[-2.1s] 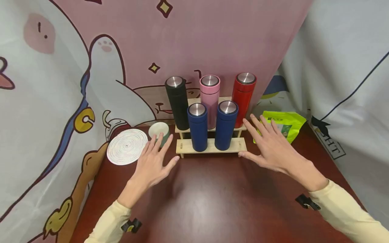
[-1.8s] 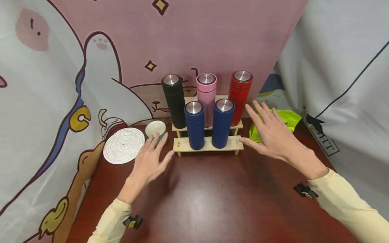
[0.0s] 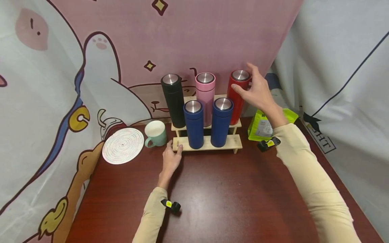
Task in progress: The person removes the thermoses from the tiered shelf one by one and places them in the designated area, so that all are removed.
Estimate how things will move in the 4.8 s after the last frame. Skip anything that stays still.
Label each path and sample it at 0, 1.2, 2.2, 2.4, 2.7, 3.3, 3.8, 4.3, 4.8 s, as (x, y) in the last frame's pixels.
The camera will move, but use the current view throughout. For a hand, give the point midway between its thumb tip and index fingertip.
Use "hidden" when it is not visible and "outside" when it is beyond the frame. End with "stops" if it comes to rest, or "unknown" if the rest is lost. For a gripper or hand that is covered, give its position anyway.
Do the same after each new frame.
red thermos: (236, 97) (245, 95) (283, 112) (291, 118) (305, 129) (314, 139) (314, 139) (314, 139) (317, 142)
right hand: (244, 74) (255, 75) (301, 88) (310, 96) (324, 107) (334, 124) (338, 125) (339, 123) (338, 106)

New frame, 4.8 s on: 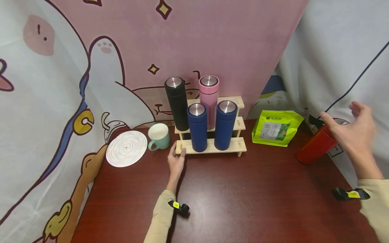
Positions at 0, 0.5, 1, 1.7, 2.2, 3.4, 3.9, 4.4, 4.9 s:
pink thermos: (209, 101) (209, 101) (209, 101) (209, 101) (209, 101) (215, 101) (226, 97) (240, 96) (255, 95)
right hand: (345, 108) (325, 92) (302, 83) (251, 69) (222, 75) (223, 83) (239, 82) (253, 78) (271, 74)

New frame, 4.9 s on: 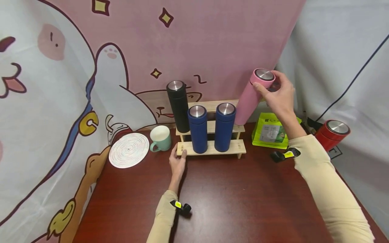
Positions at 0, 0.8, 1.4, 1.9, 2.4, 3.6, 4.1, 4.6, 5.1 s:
pink thermos: (252, 97) (272, 110) (285, 126) (289, 137) (291, 143) (286, 142) stops
right hand: (267, 77) (290, 89) (302, 108) (306, 123) (307, 130) (287, 99) (252, 85) (220, 83) (194, 83)

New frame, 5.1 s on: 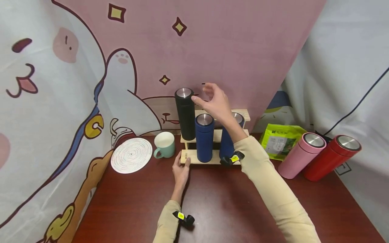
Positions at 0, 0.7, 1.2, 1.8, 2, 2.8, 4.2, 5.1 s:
black thermos: (186, 114) (186, 115) (192, 114) (208, 108) (213, 109) (236, 106) (271, 125) (276, 149)
right hand: (204, 91) (188, 97) (197, 96) (212, 93) (218, 93) (243, 91) (280, 105) (282, 134)

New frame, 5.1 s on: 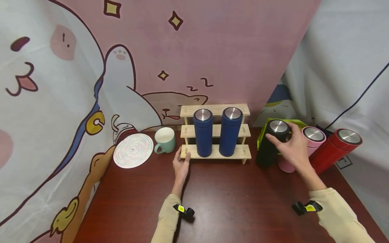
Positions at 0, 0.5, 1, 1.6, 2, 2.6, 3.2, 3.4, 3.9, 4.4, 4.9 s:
black thermos: (270, 144) (267, 146) (276, 137) stops
blue thermos: (230, 132) (230, 132) (230, 132) (230, 132) (229, 132) (229, 134) (236, 139) (240, 141) (252, 150) (266, 160) (284, 167)
right hand: (282, 129) (282, 132) (280, 124) (254, 114) (240, 115) (238, 121) (247, 132) (254, 135) (268, 144) (282, 151) (299, 157)

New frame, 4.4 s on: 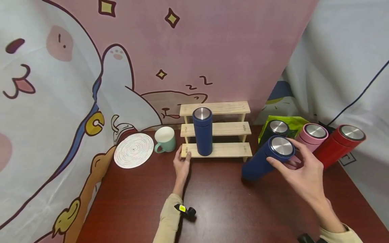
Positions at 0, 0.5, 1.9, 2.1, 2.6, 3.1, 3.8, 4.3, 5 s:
blue thermos: (265, 160) (284, 167) (345, 175) (349, 175) (348, 174) (346, 176) stops
right hand: (283, 150) (301, 155) (375, 160) (380, 159) (378, 158) (384, 142) (348, 120) (305, 109) (257, 105)

